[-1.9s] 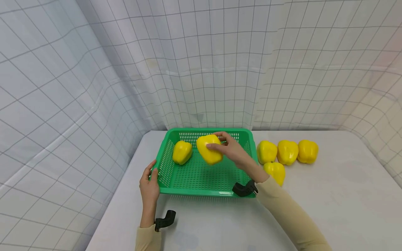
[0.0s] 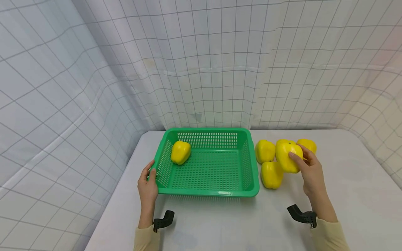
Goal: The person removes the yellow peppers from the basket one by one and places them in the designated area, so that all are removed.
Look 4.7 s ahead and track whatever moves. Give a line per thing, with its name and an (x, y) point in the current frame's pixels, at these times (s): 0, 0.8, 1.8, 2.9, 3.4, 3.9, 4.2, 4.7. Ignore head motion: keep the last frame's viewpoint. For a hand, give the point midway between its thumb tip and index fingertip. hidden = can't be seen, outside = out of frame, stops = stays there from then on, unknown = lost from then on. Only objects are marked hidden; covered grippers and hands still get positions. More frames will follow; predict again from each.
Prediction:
yellow bell pepper: (290, 157) (296, 169) (295, 176) hidden (294, 176) stops
right hand: (288, 149) (296, 161) (295, 169) unknown

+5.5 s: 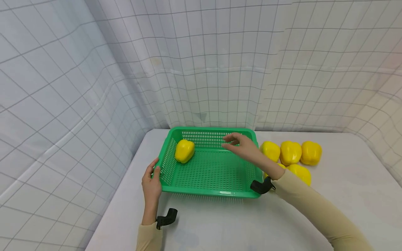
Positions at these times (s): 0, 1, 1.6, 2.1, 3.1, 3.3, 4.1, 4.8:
yellow bell pepper: (185, 151) (185, 151) (185, 151) (184, 152) (187, 157) (189, 160) (197, 161) (207, 159)
right hand: (217, 143) (189, 146) (182, 147) (181, 148) (183, 153) (185, 155) (192, 158) (202, 154)

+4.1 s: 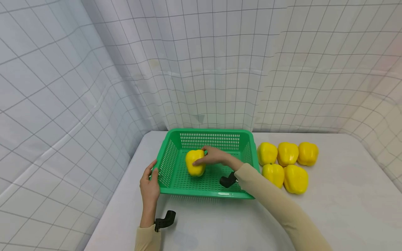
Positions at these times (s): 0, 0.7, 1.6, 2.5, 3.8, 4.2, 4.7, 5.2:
yellow bell pepper: (195, 162) (205, 160) (237, 153) (286, 158) (321, 170) (320, 173) (319, 173) (317, 175)
right hand: (190, 159) (200, 155) (232, 146) (285, 153) (321, 165) (323, 167) (323, 169) (322, 171)

